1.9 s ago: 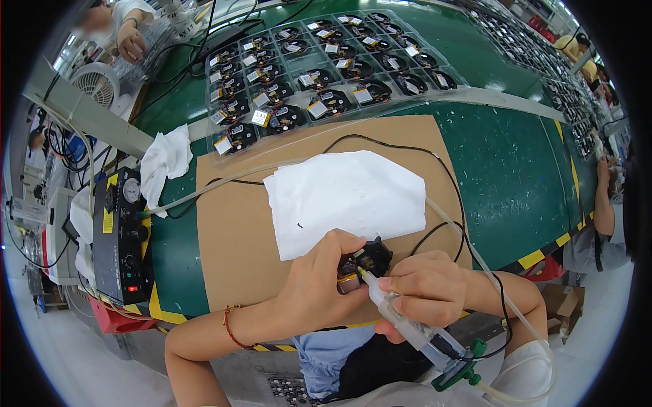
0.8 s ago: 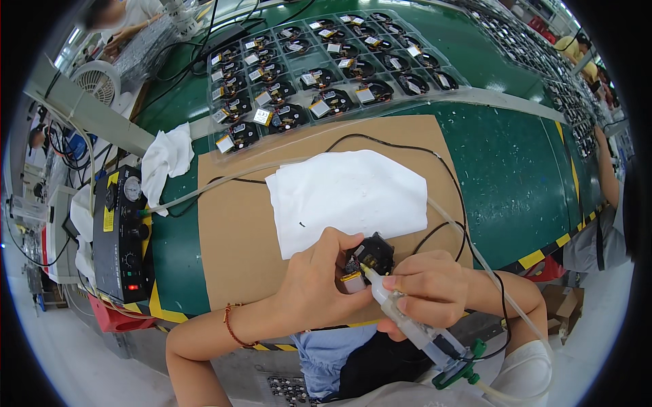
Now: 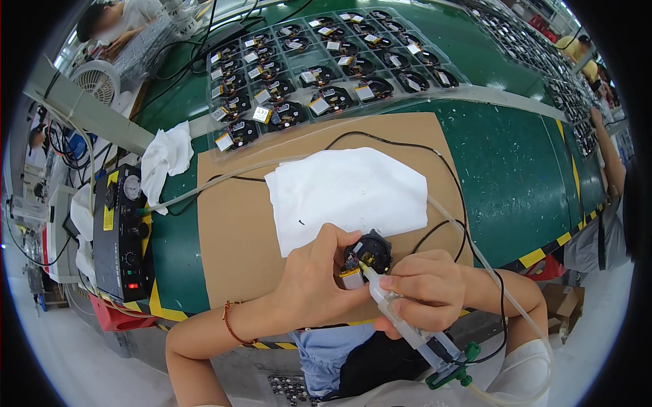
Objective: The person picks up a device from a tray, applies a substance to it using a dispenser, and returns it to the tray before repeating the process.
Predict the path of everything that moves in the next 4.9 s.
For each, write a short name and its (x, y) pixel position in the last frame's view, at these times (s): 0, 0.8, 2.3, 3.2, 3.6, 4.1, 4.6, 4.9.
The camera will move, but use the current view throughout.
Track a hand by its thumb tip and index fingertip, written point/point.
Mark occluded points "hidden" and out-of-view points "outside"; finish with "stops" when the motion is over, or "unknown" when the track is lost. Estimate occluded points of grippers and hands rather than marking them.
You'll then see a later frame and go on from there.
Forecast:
clear syringe dispenser with green cap: (411, 327) (425, 317) (441, 296) (452, 288) (451, 287) (451, 285) (449, 284) (454, 280)
right hand: (376, 322)/(398, 308) (381, 325)/(409, 286) (389, 306)/(420, 261) (398, 308)/(434, 256) unknown

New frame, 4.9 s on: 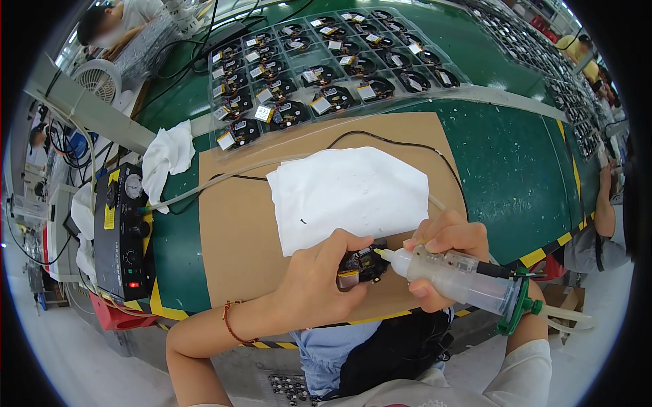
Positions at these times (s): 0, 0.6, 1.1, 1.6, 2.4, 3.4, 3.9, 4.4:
clear syringe dispenser with green cap: (455, 279) (458, 273) (454, 274) (458, 272) (460, 273) (443, 294) stops
round black device with battery: (364, 265) (364, 265) (362, 266) (362, 266) (362, 263) (355, 247) stops
left hand: (361, 281)/(364, 241) (362, 281)/(364, 241) (363, 280)/(366, 243) (363, 281)/(361, 241) (365, 280)/(357, 239) (356, 252)/(344, 231) stops
right hand: (398, 296)/(430, 244) (399, 296)/(427, 239) (396, 298)/(425, 240) (401, 293)/(429, 238) (402, 291)/(434, 237) (393, 307)/(419, 260) (390, 305)/(416, 260) (388, 305)/(413, 260)

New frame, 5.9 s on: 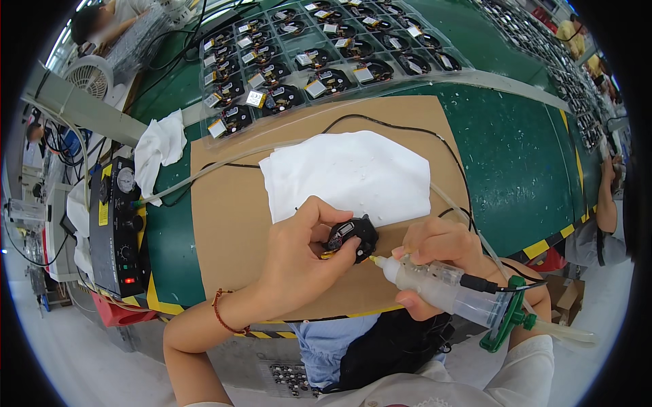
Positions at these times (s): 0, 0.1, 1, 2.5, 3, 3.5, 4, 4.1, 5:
clear syringe dispenser with green cap: (445, 289) (445, 288) (446, 287) (449, 275) (449, 275) (450, 272) (452, 273) (452, 272) (468, 213)
round black device with battery: hidden (352, 237) (353, 237) (352, 242) (352, 242) (352, 241) (352, 242) (352, 243) (348, 205)
right hand: (388, 300)/(416, 253) (390, 300)/(417, 252) (390, 298)/(418, 253) (390, 283)/(419, 234) (391, 284)/(421, 233) (390, 281)/(422, 231) (389, 278)/(424, 230) (391, 279)/(424, 232) (417, 213)/(453, 167)

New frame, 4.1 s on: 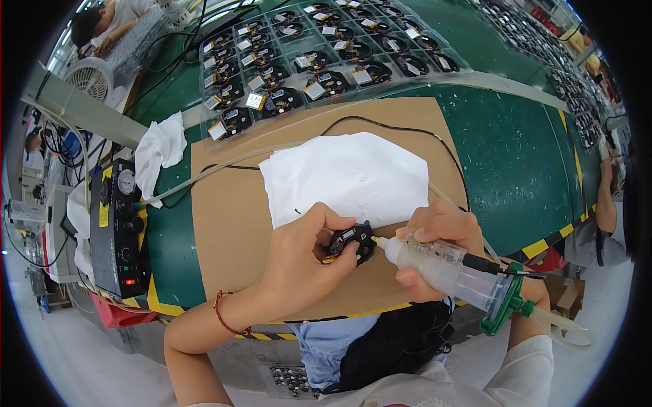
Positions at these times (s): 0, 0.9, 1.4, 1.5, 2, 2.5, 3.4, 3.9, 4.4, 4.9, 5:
clear syringe dispenser with green cap: (449, 271) (465, 212) (424, 200) (425, 189) (418, 187) (415, 185) (432, 199) (478, 224) (446, 272) (424, 296) (422, 299)
round black device with battery: (350, 242) (346, 204) (287, 34) (296, 38) (302, 44) stops
round black device with battery: (291, 30) (291, 30) (291, 30) (291, 30) (291, 30) (294, 22) (362, 238) (360, 241) (361, 245) stops
left hand: (353, 246)/(345, 227) (330, 237)/(333, 169) (295, 56)/(277, 37) (300, 57)/(284, 37) (293, 36)/(274, 38) (283, 27)/(278, 24) (351, 232)/(368, 195) (360, 271)/(376, 207) (358, 269)/(369, 215) (362, 265)/(364, 216) (364, 265)/(365, 215)
right hand: (389, 278)/(421, 231) (415, 212)/(449, 166) (383, 203)/(406, 170) (384, 195)/(407, 163) (376, 193)/(401, 161) (373, 189)/(395, 160) (390, 198)/(409, 158) (441, 237)/(464, 184) (390, 292)/(422, 239) (380, 301)/(404, 264) (379, 304)/(404, 266)

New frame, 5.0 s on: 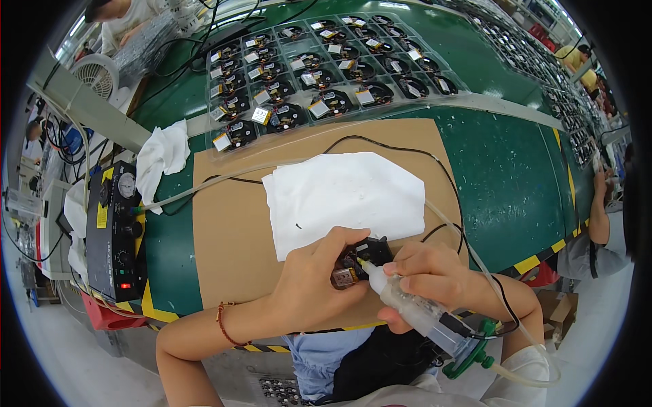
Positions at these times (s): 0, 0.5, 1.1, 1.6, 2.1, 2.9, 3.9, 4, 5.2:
clear syringe dispenser with green cap: (418, 312) (417, 321) (415, 325) (411, 323) (405, 323) (420, 318) (437, 295) (440, 293) (448, 286)
right hand: (376, 318)/(402, 282) (376, 324)/(405, 292) (375, 328)/(404, 304) (373, 325)/(403, 305) (369, 323)/(396, 311) (378, 322)/(407, 293) (387, 311)/(419, 264) (390, 308)/(422, 260) (396, 305)/(435, 255)

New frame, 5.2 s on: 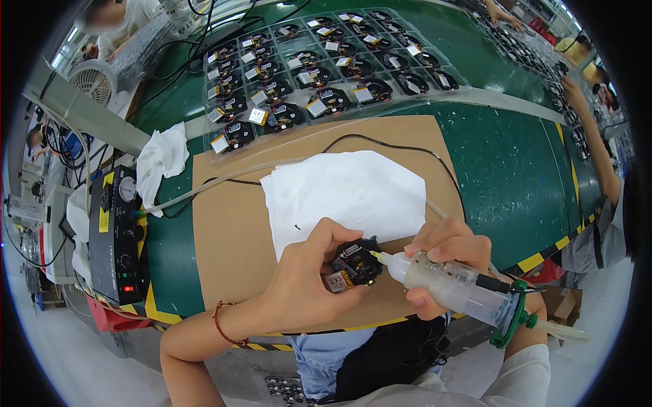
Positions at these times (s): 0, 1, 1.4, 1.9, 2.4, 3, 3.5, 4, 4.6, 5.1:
clear syringe dispenser with green cap: (449, 287) hidden hidden (462, 267) (460, 268) (457, 266) (457, 269) (457, 269) (472, 262) (445, 301)
round black device with battery: (356, 264) (356, 266) (356, 267) (358, 269) (358, 270) (357, 270) (357, 272) (358, 272) (356, 259) (348, 253)
left hand: (363, 285)/(353, 238) (362, 285)/(358, 240) (359, 285)/(360, 240) (360, 287)/(365, 245) (360, 288)/(365, 245) (360, 287)/(366, 245) (359, 288)/(367, 246) (360, 288)/(366, 246) (366, 280)/(360, 236) (353, 259)/(349, 233)

